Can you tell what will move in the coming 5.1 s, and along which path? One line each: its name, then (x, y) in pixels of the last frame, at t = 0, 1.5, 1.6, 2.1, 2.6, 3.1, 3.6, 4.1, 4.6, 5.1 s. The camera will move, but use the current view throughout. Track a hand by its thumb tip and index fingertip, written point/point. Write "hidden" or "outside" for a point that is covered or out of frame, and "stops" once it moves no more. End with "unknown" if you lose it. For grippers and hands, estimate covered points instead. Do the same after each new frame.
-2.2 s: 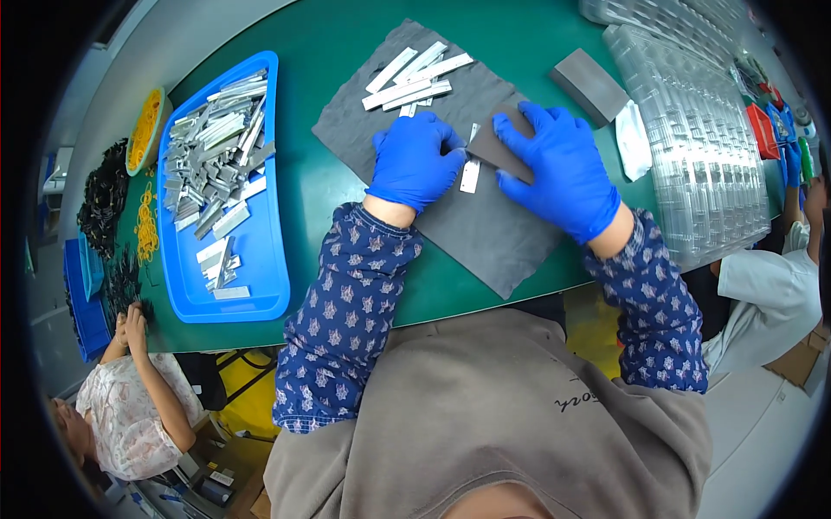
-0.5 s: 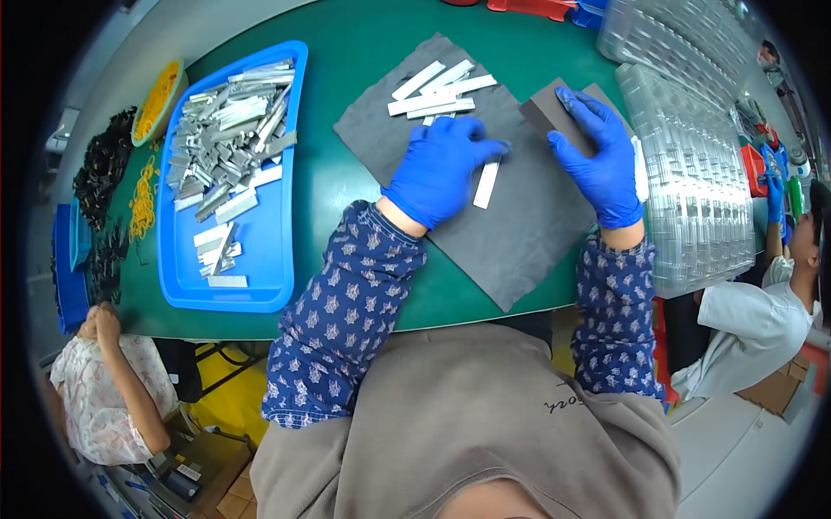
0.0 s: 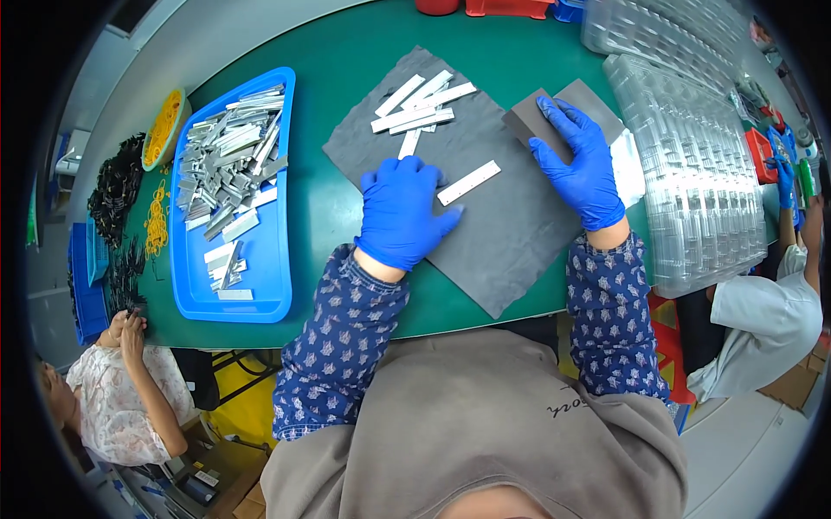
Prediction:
dark gray sanding block: (538, 126) (508, 145) (504, 155) (491, 173) (511, 141) (490, 172) (507, 154) (517, 129) (517, 133) (523, 142)
left hand: (457, 210)/(440, 190) (465, 207)/(449, 197) (466, 206)/(450, 196) (467, 205)/(449, 197) (469, 202)/(451, 196) (470, 202)/(451, 195) (468, 203)/(449, 197) (468, 206)/(448, 199) (468, 204)/(449, 197) (469, 211)/(449, 206)
right hand: (534, 145)/(543, 104) (504, 170)/(500, 125) (502, 177)/(497, 132) (500, 183)/(488, 137) (507, 164)/(504, 125) (497, 182)/(494, 144) (512, 167)/(506, 125) (511, 156)/(508, 119) (510, 157)/(511, 117) (525, 160)/(522, 115)

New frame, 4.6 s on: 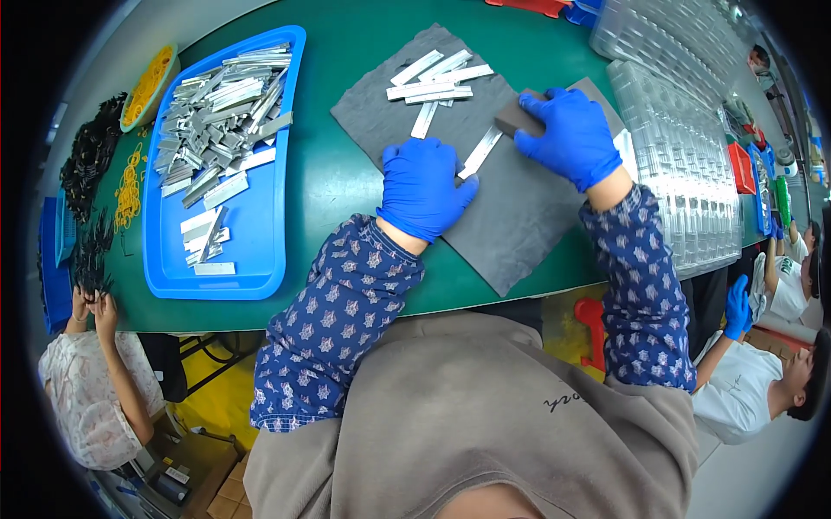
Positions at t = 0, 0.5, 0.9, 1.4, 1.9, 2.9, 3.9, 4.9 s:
dark gray sanding block: (526, 117) (531, 126) (537, 118) (508, 184) (506, 153) (508, 146) (539, 122) (534, 121)
silver metal strip: (480, 152) (478, 156) (474, 156) (474, 157) (474, 180) (479, 167) (477, 160) (475, 157)
left hand: (471, 181)/(452, 173) (474, 187)/(454, 182) (465, 127)/(456, 118) (466, 131)/(456, 124) (473, 128)/(474, 122) (475, 126)/(474, 120) (473, 133)/(472, 128) (471, 139)/(462, 123)
right hand: (518, 139)/(521, 102) (531, 143)/(533, 101) (531, 140)/(531, 94) (516, 212)/(495, 166) (515, 184)/(494, 135) (510, 178)/(496, 131) (535, 141)/(542, 99) (523, 149)/(528, 104)

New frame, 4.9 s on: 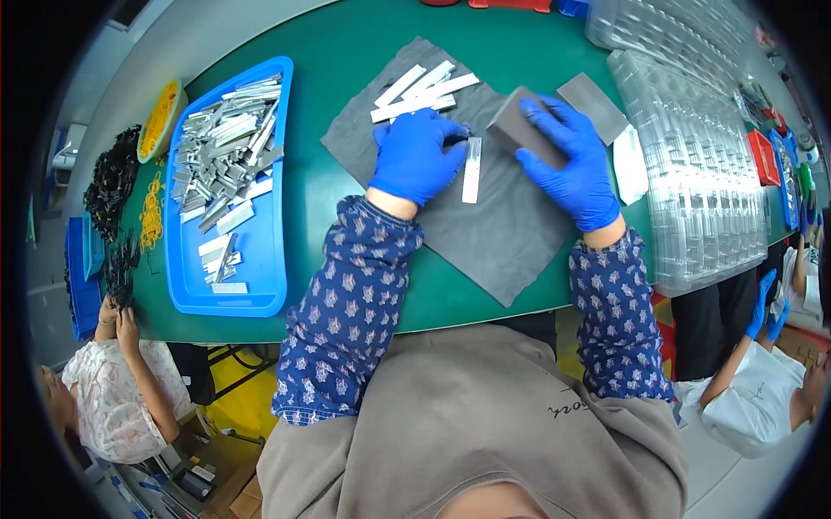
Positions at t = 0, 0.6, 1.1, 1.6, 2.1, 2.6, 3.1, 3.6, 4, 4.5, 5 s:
dark gray sanding block: (527, 128) (540, 148) (543, 148) (547, 145) (543, 145) (557, 128) (517, 143) (481, 173) (518, 139) (552, 110) (552, 110)
silver metal strip: (473, 170) (419, 89) (413, 92) stops
silver metal strip: (225, 257) (225, 257) (232, 255) (239, 253) (401, 160) (485, 174) (483, 178) (468, 193) (482, 177) (484, 171) (490, 157)
left hand: (467, 152)/(457, 136) (425, 117)/(420, 103) (226, 229)/(220, 210) (244, 266)/(233, 257) (379, 183)/(368, 170) (466, 199)/(454, 193) (470, 199)/(457, 198) (467, 198)/(456, 198) (468, 197)/(455, 198) (456, 178)/(465, 163) (466, 175)/(460, 165)
right hand: (519, 159)/(518, 111) (537, 174)/(536, 129) (547, 168)/(543, 125) (551, 167)/(546, 123) (545, 166)/(543, 122) (546, 151)/(556, 104) (501, 169)/(507, 116) (489, 181)/(490, 127) (514, 157)/(520, 105) (541, 122)/(562, 80) (541, 124)/(560, 81)

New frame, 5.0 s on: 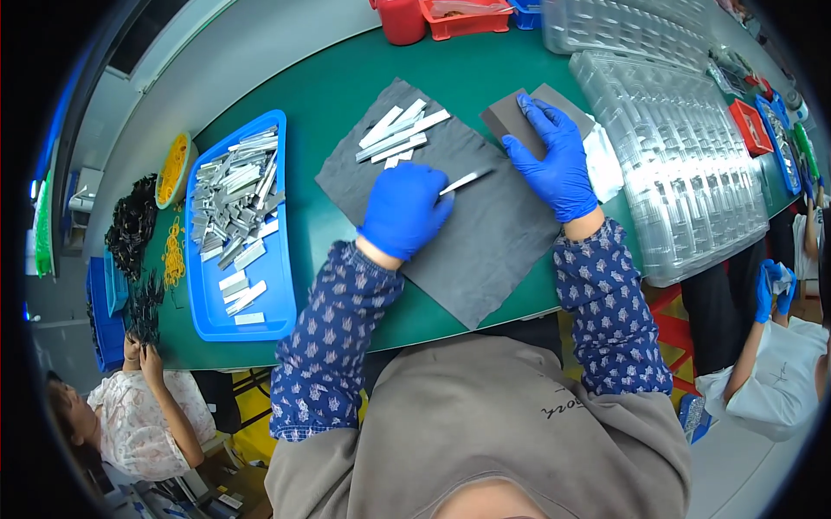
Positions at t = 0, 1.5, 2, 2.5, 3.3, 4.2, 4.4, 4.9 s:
dark gray sanding block: (515, 126) (504, 141) (497, 149) (467, 195) (484, 156) (487, 156) (464, 191) (495, 156)
silver metal strip: (465, 180) (447, 188) (450, 191) (439, 211) (448, 191) (449, 192) (439, 210) (453, 196)
left hand: (447, 200)/(441, 191) (438, 216)/(424, 210) (442, 221)/(426, 211) (446, 220)/(432, 212) (447, 220)/(433, 212) (447, 219)/(433, 211) (446, 220)/(430, 214) (446, 205)/(440, 205)
right hand: (508, 141)/(519, 97) (493, 162)/(490, 120) (497, 169)/(493, 126) (476, 209)/(460, 167) (484, 178)/(475, 138) (484, 182)/(477, 143) (469, 212)/(457, 174) (499, 179)/(486, 136)

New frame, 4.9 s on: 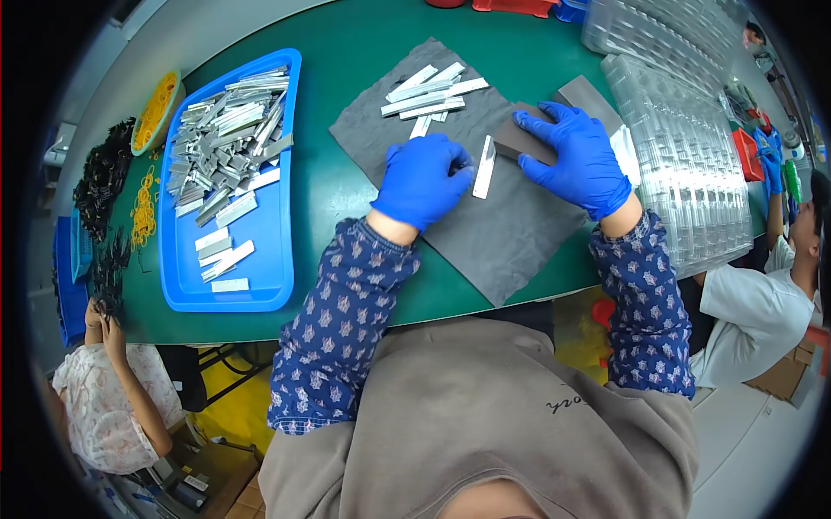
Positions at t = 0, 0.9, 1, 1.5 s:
dark gray sanding block: (528, 135) (505, 189) (513, 164) (508, 182)
right hand: (529, 158)/(522, 114) (516, 205)/(494, 161) (522, 193)/(500, 147) (523, 199)/(494, 157)

